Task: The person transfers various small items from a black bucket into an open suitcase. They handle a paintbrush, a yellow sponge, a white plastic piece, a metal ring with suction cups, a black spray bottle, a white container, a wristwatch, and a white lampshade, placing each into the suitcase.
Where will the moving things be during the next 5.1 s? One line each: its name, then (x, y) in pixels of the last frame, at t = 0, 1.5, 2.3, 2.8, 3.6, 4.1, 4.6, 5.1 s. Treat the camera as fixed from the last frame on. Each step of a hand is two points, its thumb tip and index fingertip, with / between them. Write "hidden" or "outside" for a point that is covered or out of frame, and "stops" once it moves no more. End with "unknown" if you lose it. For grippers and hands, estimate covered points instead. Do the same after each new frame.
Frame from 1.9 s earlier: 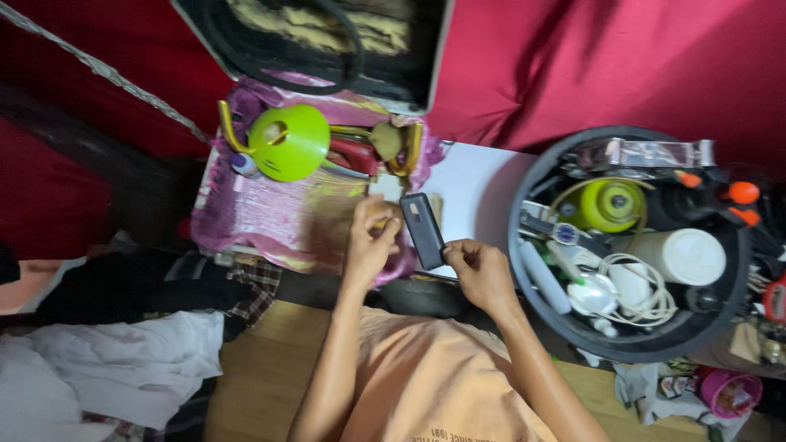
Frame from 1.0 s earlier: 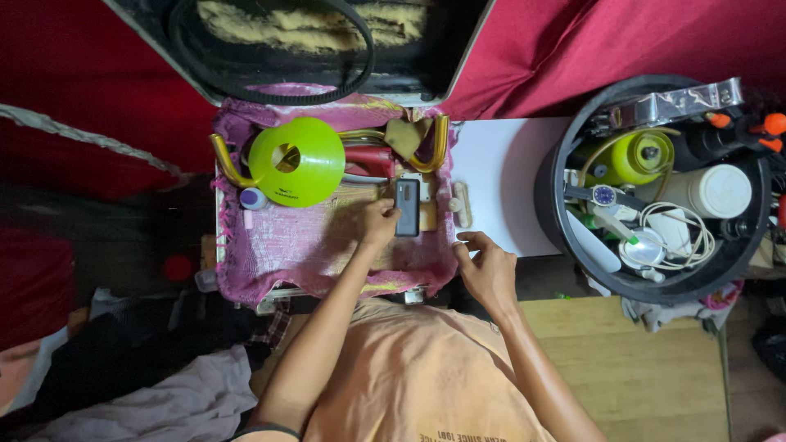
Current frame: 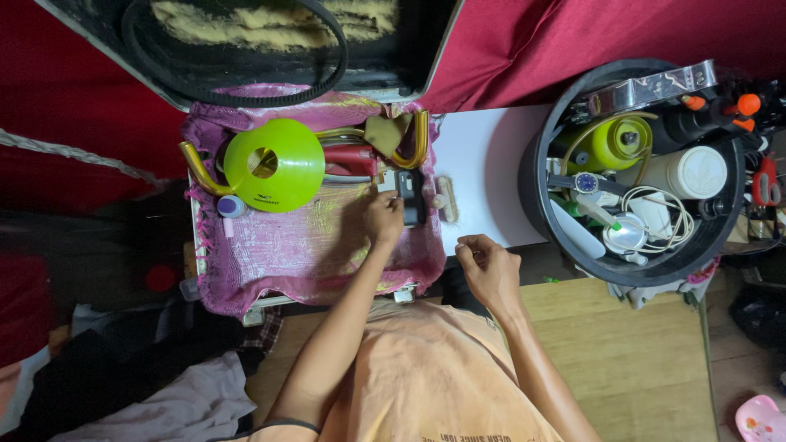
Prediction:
metal half-moon tambourine ring: (647, 92) (647, 92) (631, 75) (653, 70) (680, 123) (673, 141) (615, 151) (536, 168)
left hand: (398, 198)/(395, 193) (625, 143)/(614, 114) (583, 109)/(581, 69) (604, 106)/(603, 66) (609, 178)/(622, 137) (597, 194)/(595, 148) (537, 189)/(523, 194) (469, 217)/(467, 214)
right hand: (461, 245)/(462, 241) (715, 180)/(750, 145) (689, 84)/(683, 43) (717, 69)/(712, 27) (738, 156)/(758, 113) (724, 194)/(739, 184) (669, 221)/(685, 212) (624, 218)/(623, 198)

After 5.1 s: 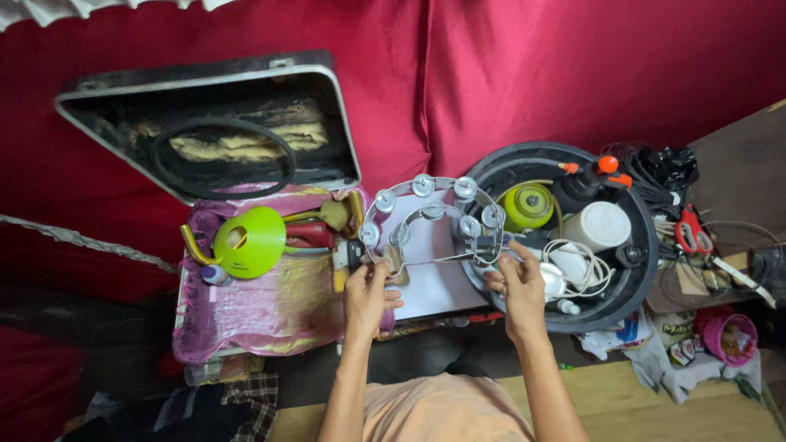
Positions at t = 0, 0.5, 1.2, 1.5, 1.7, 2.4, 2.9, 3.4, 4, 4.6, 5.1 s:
metal half-moon tambourine ring: (432, 226) (404, 236) (397, 242) (403, 239) (403, 231) (399, 208) (373, 213) (317, 260) (308, 293) (272, 319) (264, 320)
left hand: (384, 265)/(390, 266) (355, 279)/(357, 268) (343, 287)/(343, 272) (344, 284)/(342, 267) (348, 276)/(346, 259) (352, 256)/(348, 240) (323, 258)/(324, 251) (262, 285)/(268, 300) (251, 297)/(239, 332) (220, 318)/(216, 350) (213, 319)/(210, 344)
right hand: (503, 258)/(508, 244) (464, 270)/(458, 266) (458, 283)/(455, 270) (459, 281)/(455, 268) (462, 271)/(458, 259) (459, 240)/(455, 229) (427, 243)/(425, 236) (368, 280)/(378, 274) (357, 295)/(356, 312) (309, 313)/(320, 328) (291, 315)/(302, 334)

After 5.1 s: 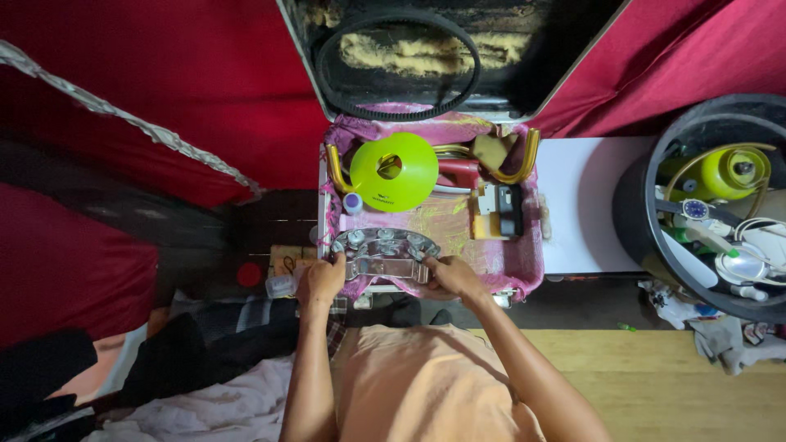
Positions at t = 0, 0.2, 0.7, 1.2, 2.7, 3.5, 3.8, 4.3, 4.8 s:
metal half-moon tambourine ring: (384, 255) (382, 254) (384, 257) (395, 267) stops
left hand: (339, 250)/(330, 274) (337, 252)/(333, 279) (369, 252)/(356, 253) (537, 285)/(527, 276) (660, 187)/(643, 181) (729, 196)/(708, 187) outside/(765, 170) (779, 147)/(778, 124) (780, 140)/(780, 130)
right hand: (426, 258)/(430, 277) (423, 264)/(429, 280) (456, 267)/(458, 265) (588, 289)/(578, 281) (770, 244)/(754, 239) outside outside outside outside

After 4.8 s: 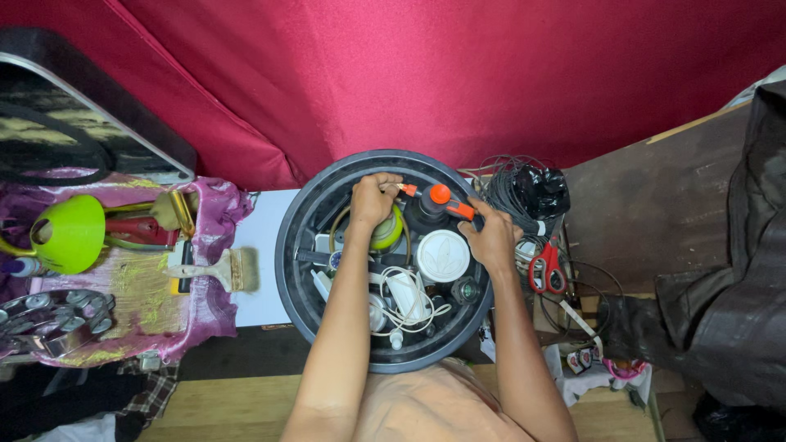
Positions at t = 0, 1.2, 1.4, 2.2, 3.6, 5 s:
black spray bottle with orange pump: (434, 203) (431, 198) (436, 195) (435, 190) (99, 327) (88, 377)
left hand: (394, 185)/(399, 176) (393, 173)/(399, 167) (397, 170)/(403, 160) (389, 160)/(396, 148) (132, 234)/(146, 228) (100, 294)/(125, 287)
right hand: (460, 227)/(471, 199) (465, 217)/(475, 193) (472, 211)/(482, 188) (494, 209)/(511, 181) (186, 327)/(203, 325) (189, 325)/(205, 334)

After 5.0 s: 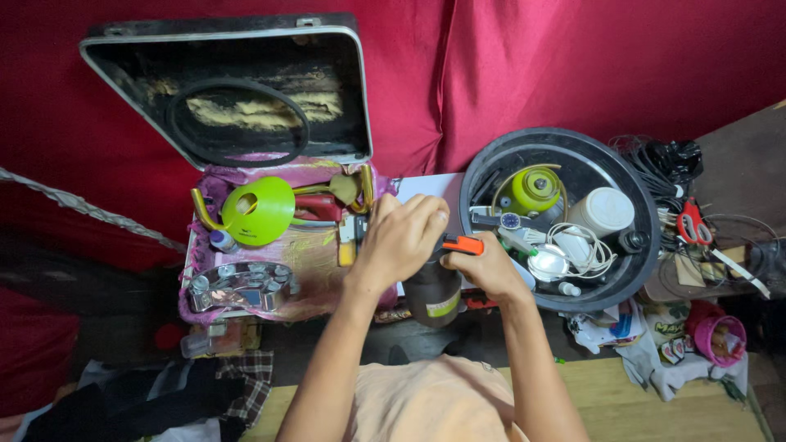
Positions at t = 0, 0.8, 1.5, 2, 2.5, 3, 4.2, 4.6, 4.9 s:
black spray bottle with orange pump: (434, 280) (474, 192) (511, 184) (463, 191) (452, 205) (428, 188) (316, 235) stops
left hand: (442, 213)/(443, 213) (325, 221)/(336, 227) (339, 182)/(349, 193) (452, 140)/(442, 152) (409, 186)/(418, 174) (399, 197)/(394, 182) (280, 220)/(286, 220) stops
right hand: (445, 261)/(457, 269) (421, 230)/(442, 240) (459, 215)/(476, 221) (434, 211)/(449, 219) (487, 184)/(476, 215) (468, 172)/(455, 208) (348, 211)/(352, 228) stops

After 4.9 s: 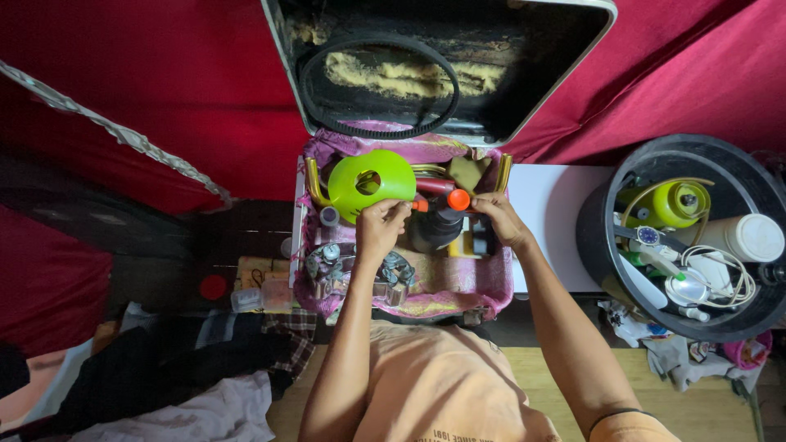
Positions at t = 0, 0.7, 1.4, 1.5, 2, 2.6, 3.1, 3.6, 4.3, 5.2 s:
white cylindrical container: (744, 238) (744, 238) (744, 238) (744, 238) (744, 238) (744, 238) (744, 238) (736, 230) outside outside
left hand: (408, 203)/(410, 201) (409, 207)/(407, 203) (417, 191)/(412, 185) (436, 191)/(429, 185) (588, 212)/(577, 205) (694, 242)/(686, 205) (704, 257)/(717, 196) (708, 252)/(711, 207) (765, 234)/(781, 184) (779, 213)/outside
right hand: (475, 201)/(465, 211) (478, 207)/(473, 211) (531, 206)/(520, 196) (545, 214)/(537, 202) (651, 252)/(675, 209) (742, 256)/outside (741, 273)/(766, 207) (735, 270)/(755, 206) outside outside

